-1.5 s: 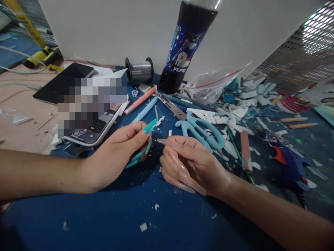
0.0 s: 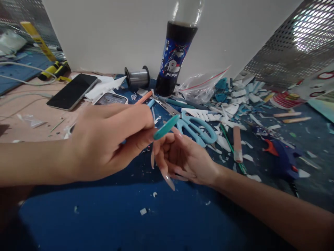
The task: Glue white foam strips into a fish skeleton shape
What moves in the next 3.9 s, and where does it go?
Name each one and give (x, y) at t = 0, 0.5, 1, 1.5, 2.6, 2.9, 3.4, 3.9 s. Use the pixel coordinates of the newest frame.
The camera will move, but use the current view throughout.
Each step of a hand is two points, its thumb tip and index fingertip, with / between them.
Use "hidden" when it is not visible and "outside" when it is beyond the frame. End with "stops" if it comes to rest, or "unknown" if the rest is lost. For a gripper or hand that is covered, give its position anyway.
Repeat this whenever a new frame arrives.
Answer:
thin clear line strung with small dark and colored beads: hidden (162, 175) (160, 173) (162, 174) (163, 170) (161, 168) stops
right hand: (168, 126)/(157, 154) (162, 127)/(174, 152) (164, 126)/(176, 149) (164, 128)/(176, 149) (168, 140)/(173, 158) (166, 144)/(170, 160) (166, 143)/(167, 159) (165, 145)/(168, 161)

